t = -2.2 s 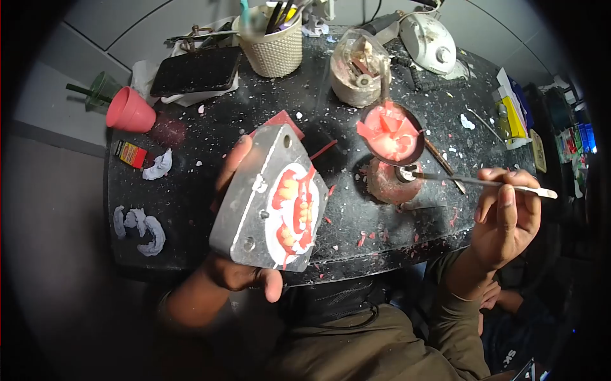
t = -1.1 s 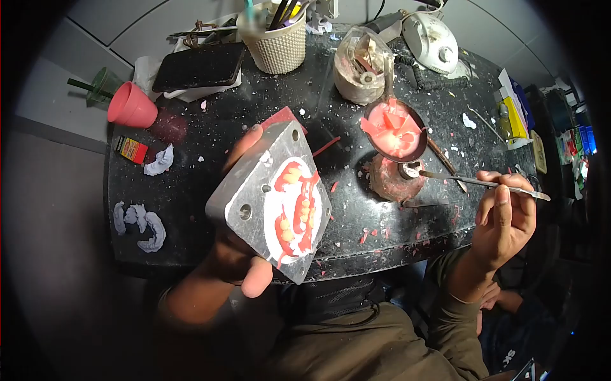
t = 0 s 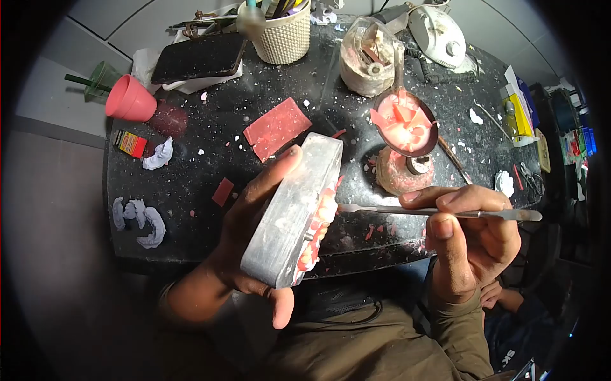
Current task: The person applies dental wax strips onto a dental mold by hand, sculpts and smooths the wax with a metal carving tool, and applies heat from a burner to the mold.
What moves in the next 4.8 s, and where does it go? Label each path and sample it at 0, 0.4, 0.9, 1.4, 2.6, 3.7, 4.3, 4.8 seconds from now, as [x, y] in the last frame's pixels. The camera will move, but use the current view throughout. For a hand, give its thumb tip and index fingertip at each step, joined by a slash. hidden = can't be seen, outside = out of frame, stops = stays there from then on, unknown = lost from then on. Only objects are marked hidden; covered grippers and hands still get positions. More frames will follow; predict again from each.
square metal dental mold with wax teeth: [293, 210] [294, 210] [292, 208] [291, 207] [286, 202] [287, 198] [292, 204] [291, 211]
metal wax carving spatula: [439, 212] [439, 218] [439, 223] [434, 235] [490, 177] [485, 139] [493, 168] [492, 180]
left hand: [277, 330]/[288, 151] [287, 332]/[290, 153] [275, 330]/[285, 153] [286, 317]/[285, 162] [260, 326]/[275, 146] [242, 313]/[262, 138] [207, 280]/[271, 128] [180, 236]/[284, 135]
right hand: [445, 218]/[452, 200] [423, 228]/[454, 189] [428, 231]/[453, 205] [415, 239]/[430, 228] [508, 182]/[509, 170] [500, 142]/[500, 130] [511, 173]/[513, 161] [512, 190]/[514, 174]

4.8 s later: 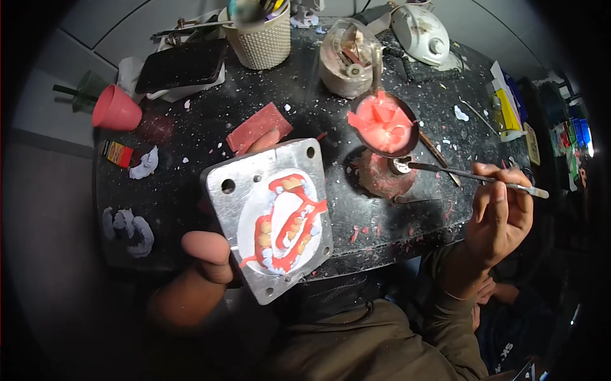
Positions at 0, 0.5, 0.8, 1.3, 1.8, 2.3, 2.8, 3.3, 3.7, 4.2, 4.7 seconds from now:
square metal dental mold with wax teeth: [271, 217] [270, 219] [268, 222] [258, 216] [266, 217] [267, 218] [266, 217] [263, 216] [254, 214] [254, 213] [259, 209]
metal wax carving spatula: [477, 177] [417, 222] [422, 225] [412, 233] [409, 234] [413, 237] [408, 247] [403, 250] [426, 227] [473, 174] [472, 172]
left hand: [162, 246]/[264, 141] [183, 253]/[274, 145] [161, 199]/[278, 145] [236, 321]/[257, 144] [271, 341]/[266, 161] [267, 338]/[265, 161] [264, 341]/[266, 161] [258, 337]/[257, 156] [242, 323]/[250, 143] [158, 182]/[260, 135] [164, 174]/[254, 132]
right hand: [499, 186]/[500, 170] [426, 233]/[438, 217] [444, 241]/[458, 217] [426, 238]/[438, 227] [389, 234]/[398, 230] [384, 237]/[397, 236] [379, 246]/[391, 242] [377, 252]/[392, 243] [447, 229]/[454, 215] [494, 182]/[491, 168] [494, 179]/[492, 166]

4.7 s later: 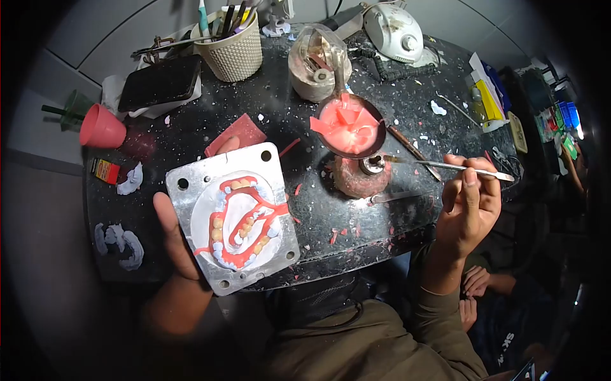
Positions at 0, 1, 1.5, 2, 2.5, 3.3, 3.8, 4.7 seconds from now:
square metal dental mold with wax teeth: [235, 217] [229, 232] [228, 233] [228, 232] [230, 231] [235, 232] [234, 234] [240, 217]
metal wax carving spatula: [448, 166] [355, 252] [347, 257] [336, 263] [339, 258] [364, 240] [459, 175] [450, 171]
left hand: [145, 190]/[228, 144] [175, 265]/[239, 152] [170, 264]/[239, 154] [149, 239]/[239, 152] [157, 232]/[241, 151] [145, 203]/[247, 154] [138, 213]/[241, 152] [158, 178]/[248, 157]
right hand: [471, 171]/[469, 158] [350, 253]/[355, 261] [344, 257]/[348, 265] [338, 261]/[340, 271] [338, 257]/[349, 266] [364, 246]/[373, 252] [484, 183]/[483, 168] [476, 178]/[474, 165]

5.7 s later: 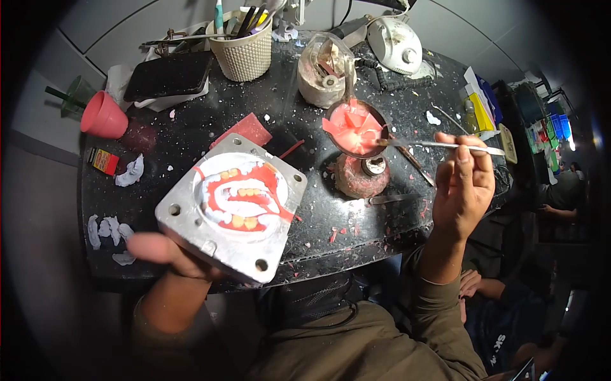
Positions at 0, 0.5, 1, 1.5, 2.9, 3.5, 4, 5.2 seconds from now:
square metal dental mold with wax teeth: [234, 207] [222, 195] [236, 199] [239, 205] stops
metal wax carving spatula: [440, 145] [450, 167] [445, 171] [383, 241] [351, 262] [435, 141] [433, 137] [451, 174]
left hand: [138, 239]/[218, 165] [136, 171]/[260, 147] [144, 193]/[241, 158] [143, 205]/[240, 153] [144, 205]/[240, 148] [147, 195]/[232, 151] [149, 193]/[230, 153] [152, 189]/[237, 146]
right hand: [463, 149]/[460, 138] [468, 170]/[468, 158] [470, 174]/[468, 160] [396, 244]/[405, 228] [343, 261]/[356, 245] [455, 143]/[452, 134] [455, 139]/[453, 130] [467, 174]/[465, 164]

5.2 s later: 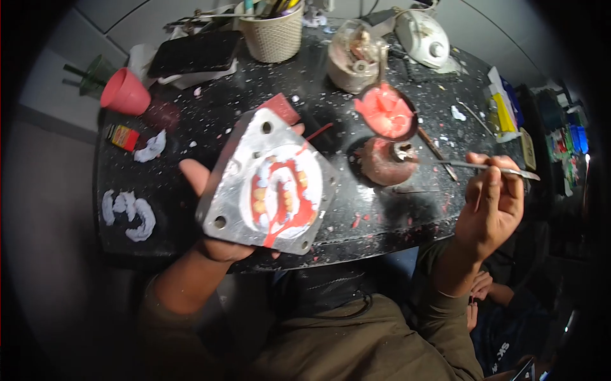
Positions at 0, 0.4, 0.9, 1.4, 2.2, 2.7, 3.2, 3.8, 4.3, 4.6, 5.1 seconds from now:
square metal dental mold with wax teeth: [269, 184] [271, 188] [269, 187] [269, 188] [269, 188] [262, 185] [257, 182] [259, 178] [260, 178] [257, 176] [254, 165]
metal wax carving spatula: [477, 167] [396, 228] [380, 235] [380, 236] [380, 241] [488, 165] [470, 160] [462, 128] [468, 131] [471, 156] [475, 138]
left hand: [175, 160]/[266, 122] [172, 162]/[278, 127] [175, 162]/[283, 129] unknown
right hand: [492, 168]/[490, 157] [386, 231]/[397, 220] [349, 240]/[352, 230] [347, 241]/[357, 233] [343, 246]/[353, 233] [505, 171]/[500, 157] [495, 163]/[490, 154] [480, 132]/[477, 122] [489, 136]/[485, 127] [493, 159]/[491, 149] [494, 144]/[492, 133]

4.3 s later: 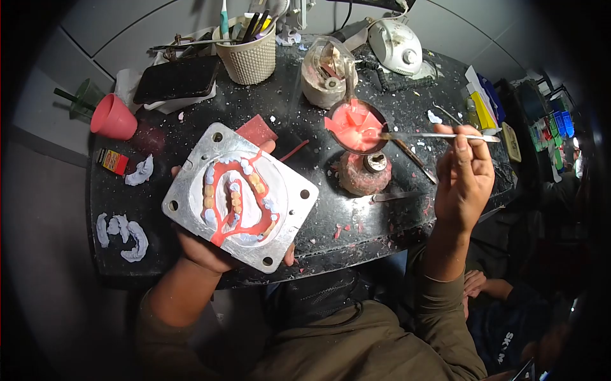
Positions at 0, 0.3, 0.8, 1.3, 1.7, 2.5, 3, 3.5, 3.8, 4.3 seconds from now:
square metal dental mold with wax teeth: [240, 198] [238, 196] [235, 186] [256, 196] [241, 198] [252, 207] [254, 221] [257, 225] [257, 224] [257, 220]
metal wax carving spatula: [440, 135] [445, 159] [446, 142] [432, 131] [439, 134] [447, 163] [401, 221] [382, 227] [380, 230] [441, 131]
left hand: [180, 173]/[272, 145] [193, 157]/[265, 139] [192, 156]/[250, 135] [176, 162]/[266, 153] [178, 159]/[278, 154] [231, 163]/[301, 174] [177, 179]/[298, 181] [174, 180]/[297, 183] [172, 181]/[298, 183] [184, 174]/[294, 182]
right hand: [461, 137]/[456, 129] [467, 159]/[464, 149] [466, 144]/[463, 134] [447, 132]/[444, 122] [461, 136]/[457, 128] [468, 163]/[465, 155] [407, 225]/[414, 211] [356, 232]/[372, 223] [352, 226]/[362, 218] [467, 139]/[464, 125]

